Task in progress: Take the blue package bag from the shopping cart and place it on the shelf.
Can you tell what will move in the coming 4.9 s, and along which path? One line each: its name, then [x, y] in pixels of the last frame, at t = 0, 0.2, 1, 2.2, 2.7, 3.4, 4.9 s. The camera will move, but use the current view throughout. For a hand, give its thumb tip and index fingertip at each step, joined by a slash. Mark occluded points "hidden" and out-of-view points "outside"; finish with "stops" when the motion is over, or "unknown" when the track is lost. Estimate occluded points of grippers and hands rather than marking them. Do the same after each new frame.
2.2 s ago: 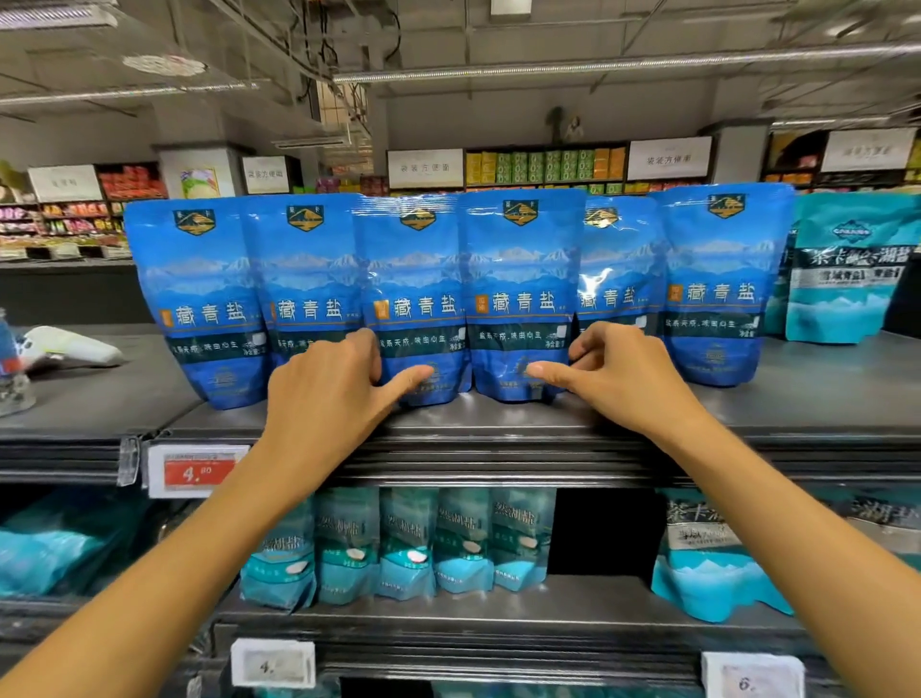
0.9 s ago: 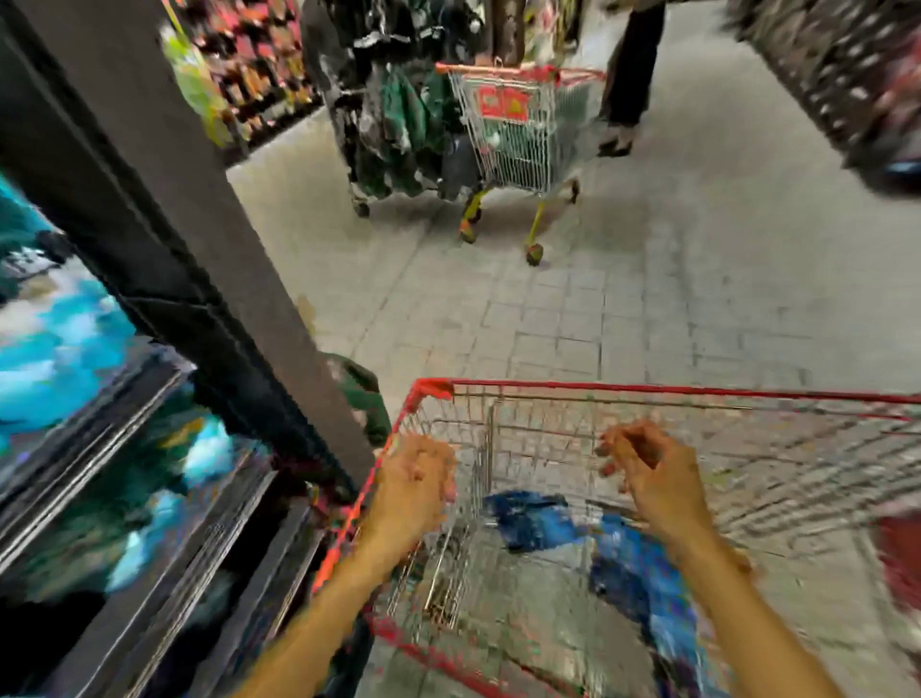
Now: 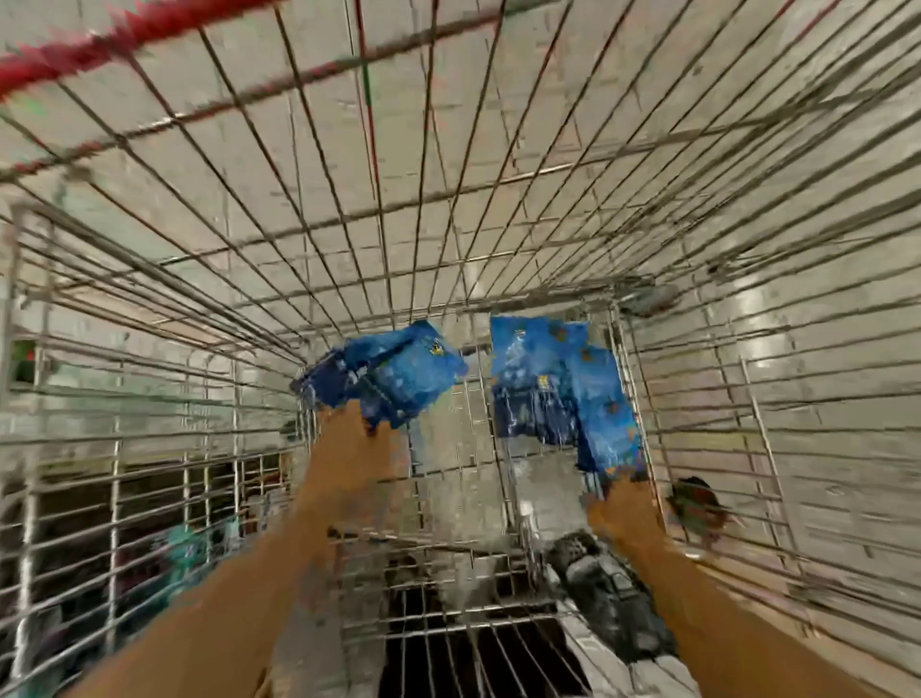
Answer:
blue salt pouch: [410, 371] [410, 370] [436, 437] hidden hidden hidden hidden
blue salt pouch: [616, 443] [615, 446] [633, 460] hidden hidden hidden hidden
left hand: [387, 425]/[377, 425] [392, 411]/[357, 390] [455, 471]/[427, 448] unknown
right hand: [598, 484]/[609, 487] [601, 493]/[621, 488] [618, 480]/[625, 472] unknown

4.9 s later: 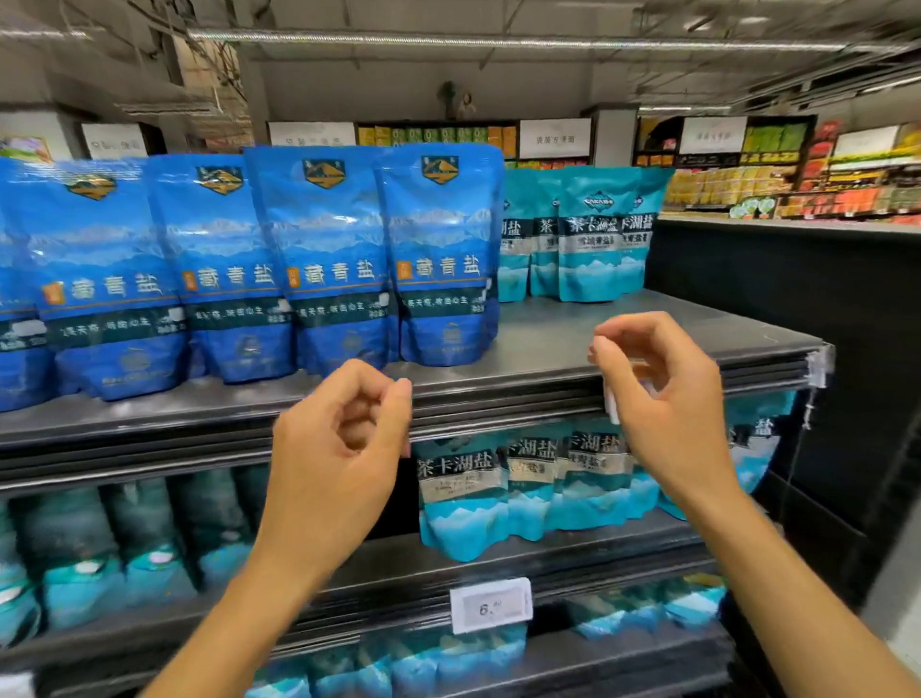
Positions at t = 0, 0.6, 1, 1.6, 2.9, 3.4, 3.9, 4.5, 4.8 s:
blue salt pouch: outside outside outside outside outside outside outside [232, 568] outside
left hand: [406, 379]/[399, 422] outside outside outside outside outside outside outside outside
right hand: [598, 341]/[595, 339] outside unknown

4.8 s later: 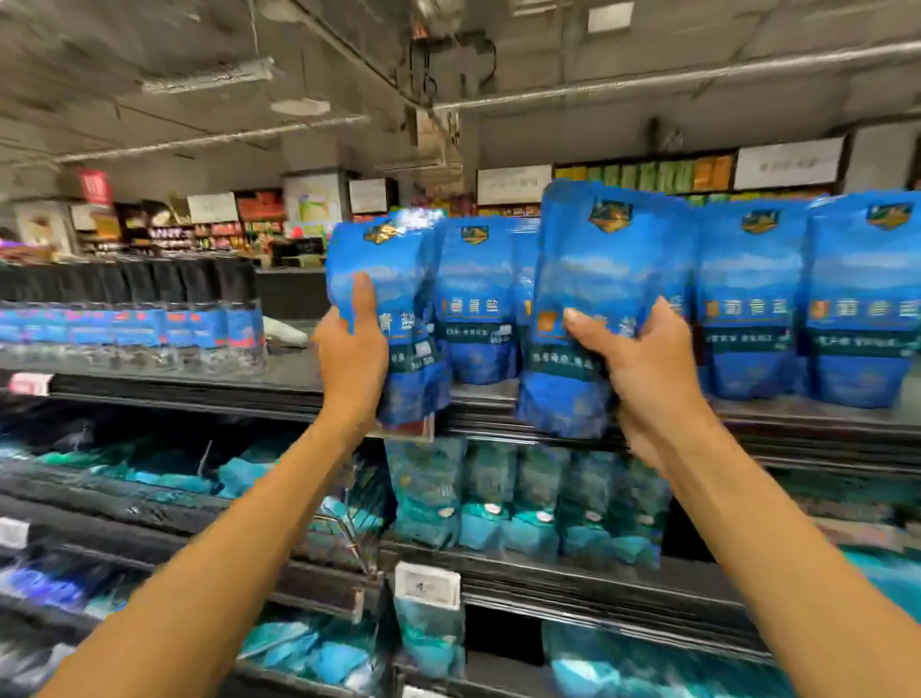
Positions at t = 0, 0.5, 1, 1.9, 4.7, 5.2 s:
blue salt pouch: [391, 314] [420, 308] [419, 305] [457, 315] stops
blue salt pouch: [597, 307] [493, 300] [497, 300] [553, 260] stops
left hand: [357, 280]/[383, 300] [438, 335]/[407, 322] [432, 351]/[392, 329] [576, 428]/[563, 426] unknown
right hand: [563, 325]/[581, 296] [485, 342]/[544, 324] [494, 345]/[542, 338] [740, 446]/[769, 440] unknown

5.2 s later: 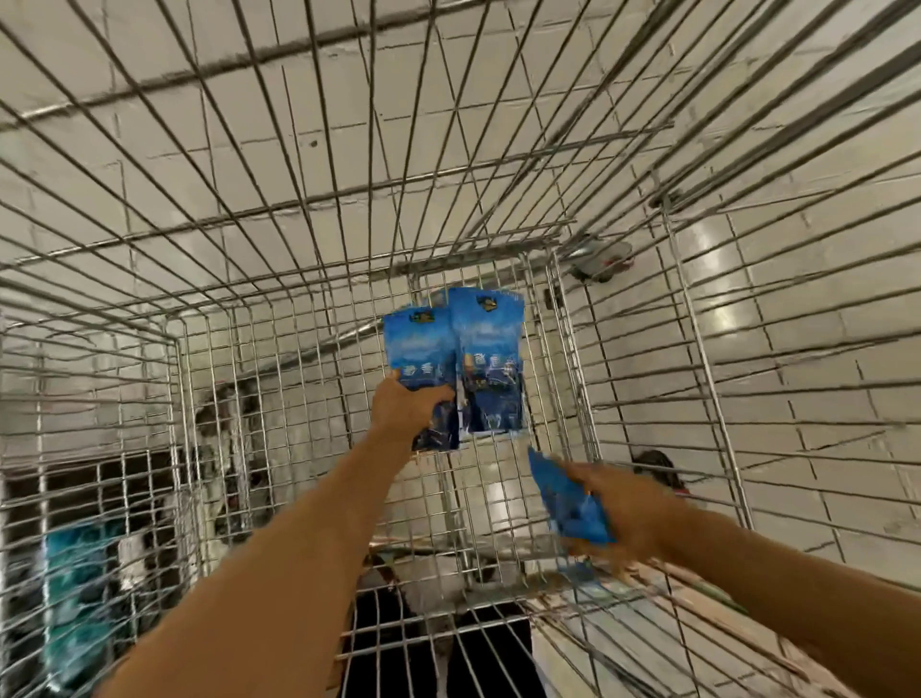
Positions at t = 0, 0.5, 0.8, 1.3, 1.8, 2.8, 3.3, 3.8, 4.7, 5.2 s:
blue salt pouch: [422, 371] [424, 360] [435, 371] [435, 381] [236, 308] hidden hidden hidden hidden hidden
blue salt pouch: [489, 360] [489, 360] [489, 360] [464, 372] hidden hidden hidden hidden hidden hidden
blue salt pouch: [568, 501] [523, 380] [516, 375] [515, 396] [471, 360] hidden hidden hidden hidden hidden
left hand: [452, 396]/[436, 393] [453, 368]/[436, 363] [470, 377]/[463, 370] [488, 393]/[488, 388] [383, 284]/[434, 329] unknown
right hand: [561, 531]/[540, 490] [515, 359]/[512, 368] [518, 352]/[513, 360] [515, 368]/[510, 376] [495, 264]/[472, 288] unknown

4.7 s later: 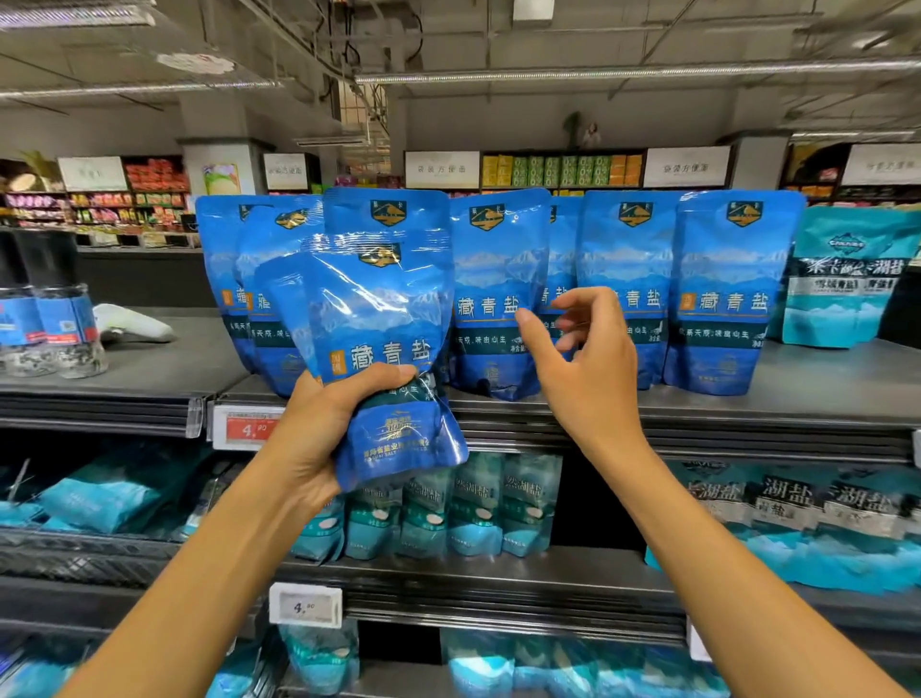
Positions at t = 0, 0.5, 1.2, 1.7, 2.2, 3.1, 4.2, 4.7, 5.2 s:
blue salt pouch: [288, 319] [425, 320] [466, 344] [467, 345] [467, 346] [468, 345] [522, 339] [723, 299] [701, 299]
blue salt pouch: [383, 363] [527, 376] [606, 295] [595, 296] stops
left hand: [410, 379]/[407, 351] [529, 355]/[505, 329] [499, 328]/[493, 320] [504, 330]/[493, 327] [502, 331]/[490, 323] [506, 330]/[493, 321] [558, 324]/[549, 312] [675, 290]/[662, 309] [611, 349]/[526, 290]
right hand: [516, 312]/[549, 314] [508, 400]/[505, 360] [586, 324]/[612, 301] [569, 342]/[622, 323] [601, 336]/[657, 307] [573, 335]/[634, 339] [548, 389]/[547, 375] [716, 365]/[708, 333] [688, 342]/[694, 324]

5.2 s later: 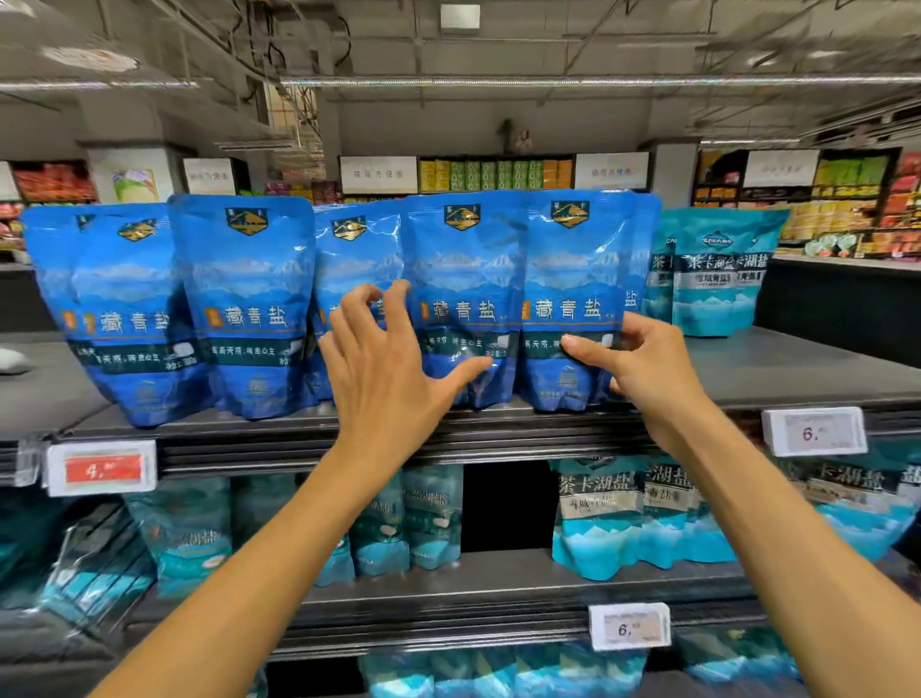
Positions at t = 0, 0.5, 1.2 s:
left hand: [487, 353]/[403, 298] [486, 357]/[413, 270] [457, 343]/[409, 276]
right hand: [564, 342]/[570, 324] [551, 337]/[566, 326] [554, 336]/[609, 312]

